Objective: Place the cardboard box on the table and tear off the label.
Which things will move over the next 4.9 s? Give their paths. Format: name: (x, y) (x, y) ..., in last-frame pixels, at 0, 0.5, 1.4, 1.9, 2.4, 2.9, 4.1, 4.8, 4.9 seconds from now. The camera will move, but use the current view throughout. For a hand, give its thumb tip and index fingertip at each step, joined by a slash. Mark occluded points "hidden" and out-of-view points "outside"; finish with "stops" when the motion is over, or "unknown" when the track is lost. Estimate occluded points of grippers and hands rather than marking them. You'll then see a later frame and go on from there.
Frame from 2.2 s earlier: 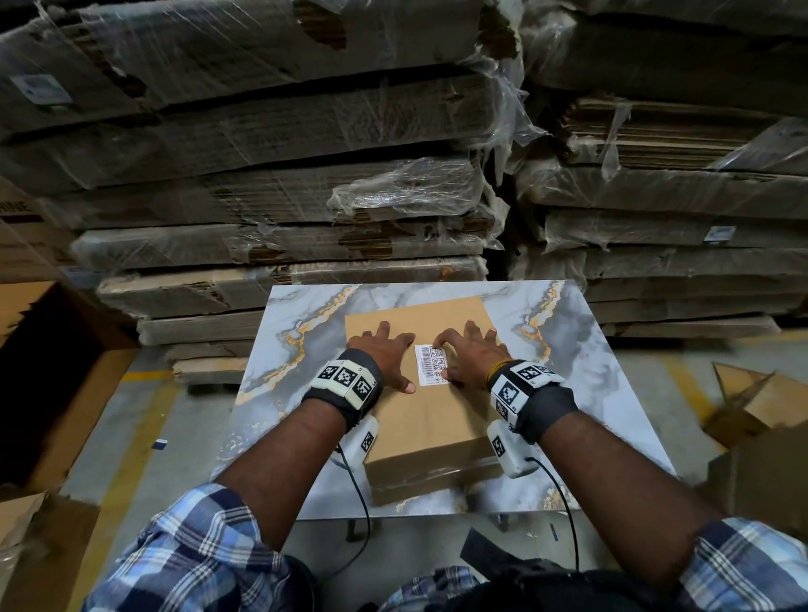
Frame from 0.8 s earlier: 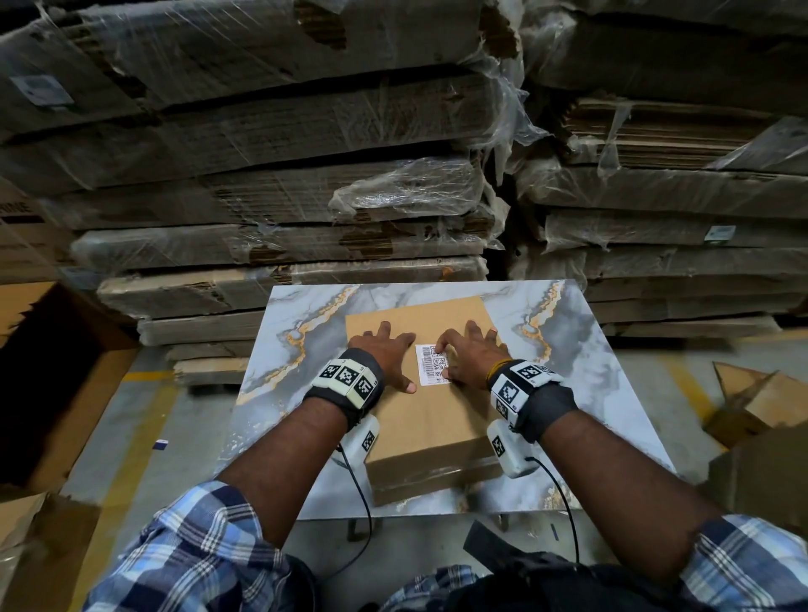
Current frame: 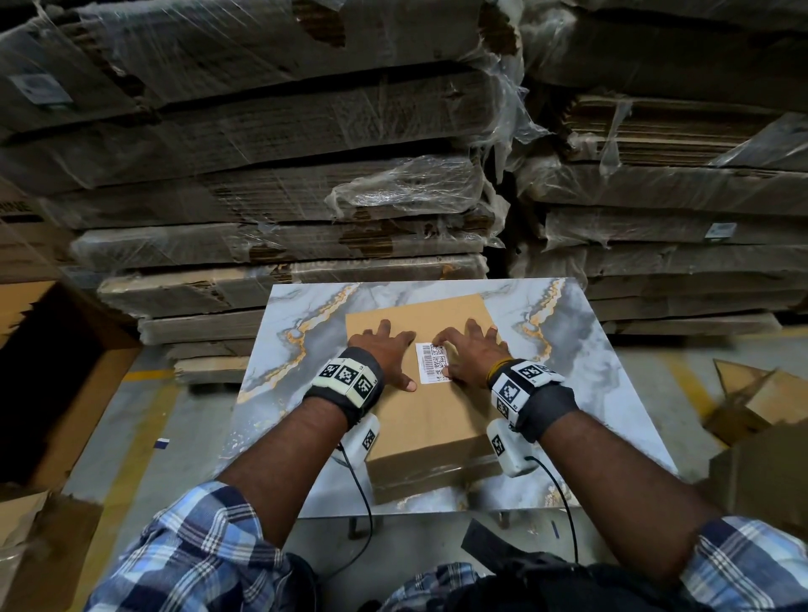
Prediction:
left hand: (413, 388)/(410, 331) (413, 388)/(411, 331) (412, 390)/(410, 332) (413, 389)/(410, 331) (413, 390)/(410, 332) (414, 389)/(411, 333) (406, 332)/(411, 331) (426, 362)/(417, 323) (424, 380)/(412, 323)
right hand: (445, 371)/(437, 344) (444, 371)/(441, 337) (445, 372)/(436, 345) (443, 373)/(434, 342) (442, 373)/(435, 338) (444, 371)/(441, 336) (451, 337)/(444, 331) stops

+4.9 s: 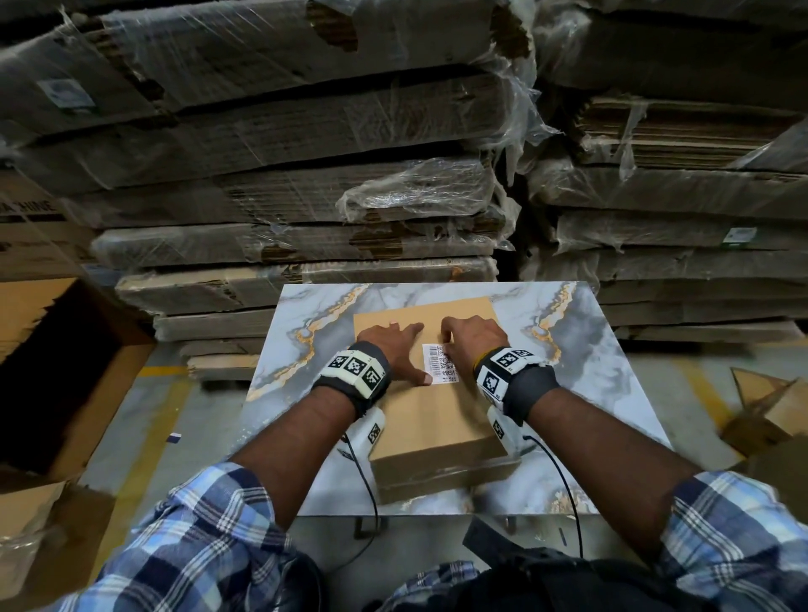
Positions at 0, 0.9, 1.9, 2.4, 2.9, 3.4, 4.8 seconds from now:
white barcode label: (441, 363) (439, 364) (440, 362) (441, 363) (440, 361) (433, 346) (409, 333)
left hand: (430, 382)/(419, 324) (413, 397)/(417, 332) (433, 358)/(430, 343) (431, 348)/(429, 348) (433, 347)/(429, 345) (424, 332)/(416, 331) (399, 331)/(396, 337)
right hand: (452, 340)/(446, 336) (447, 352)/(449, 333) (453, 340)/(452, 341) (452, 339)/(453, 343) (454, 340)/(453, 343) (456, 337)/(459, 300) (421, 394)/(432, 350)

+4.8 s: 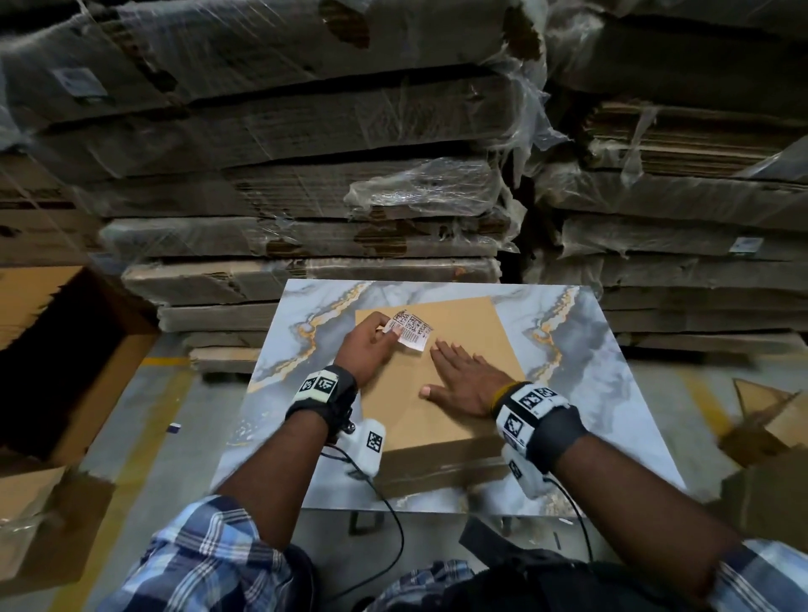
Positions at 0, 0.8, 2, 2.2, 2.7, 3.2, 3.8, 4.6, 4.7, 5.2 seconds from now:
white barcode label: (410, 331) (410, 312) (417, 317) (417, 322) (412, 326) (417, 334) stops
left hand: (400, 328)/(397, 334) (398, 368)/(400, 324) (412, 382)/(403, 323) (413, 380)/(405, 323) (408, 323)/(402, 325) (404, 326)/(398, 325) stops
right hand: (420, 391)/(432, 348) (421, 412)/(430, 363) (419, 435)/(432, 376) (410, 392)/(430, 345) (412, 403)/(431, 355) (417, 397)/(437, 348) (428, 435)/(438, 378) (421, 427)/(436, 372) (436, 435)/(441, 380) (432, 416)/(438, 367)

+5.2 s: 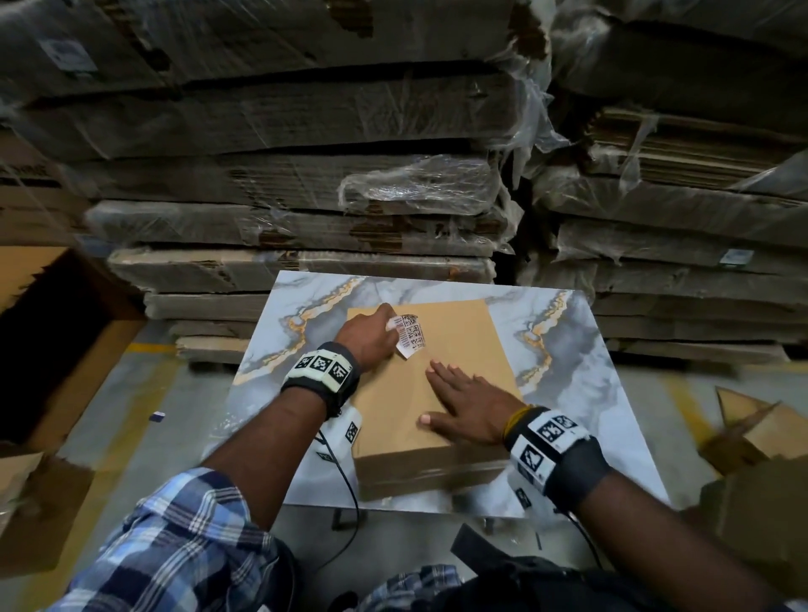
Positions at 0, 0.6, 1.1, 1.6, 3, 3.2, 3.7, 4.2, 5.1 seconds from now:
white barcode label: (408, 334) (408, 338) (413, 320) (403, 304) (412, 333) (411, 325) stops
left hand: (395, 329)/(392, 319) (397, 331)/(396, 327) (404, 326)/(398, 326) (390, 313)/(388, 289) (416, 383)/(417, 342) (417, 378)/(416, 336) stops
right hand: (421, 417)/(428, 367) (410, 399)/(426, 354) (417, 406)/(434, 355) (416, 406)/(433, 353) (430, 423)/(441, 369) (425, 396)/(446, 347) (418, 425)/(435, 370) (424, 446)/(437, 383) (428, 434)/(438, 378)

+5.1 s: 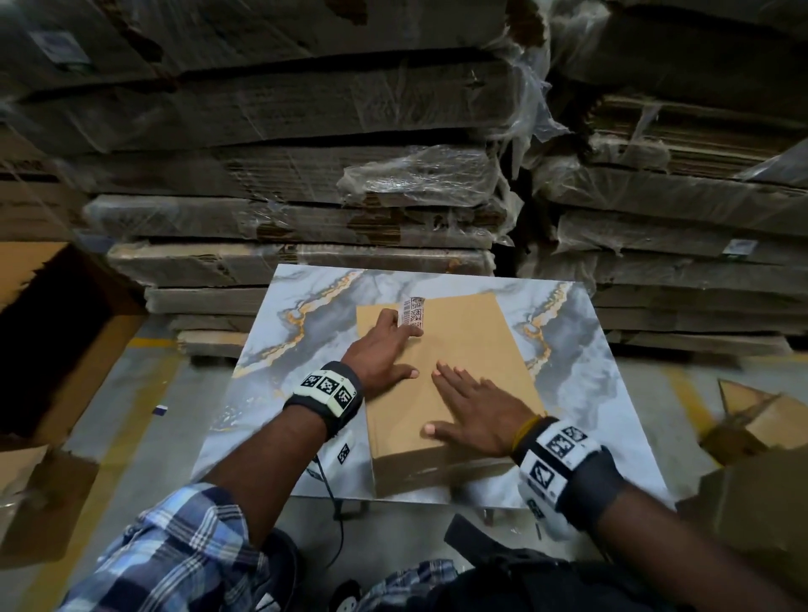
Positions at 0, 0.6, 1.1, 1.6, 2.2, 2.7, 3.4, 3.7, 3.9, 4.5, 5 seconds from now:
right hand: (423, 426)/(434, 370) (418, 383)/(437, 336) (417, 391)/(439, 342) (419, 412)/(438, 360) (431, 428)/(440, 372) (429, 417)/(441, 365) (419, 399)/(440, 350) (423, 389)/(442, 342) (422, 416)/(441, 362) (434, 420)/(442, 372) (432, 412)/(441, 363)

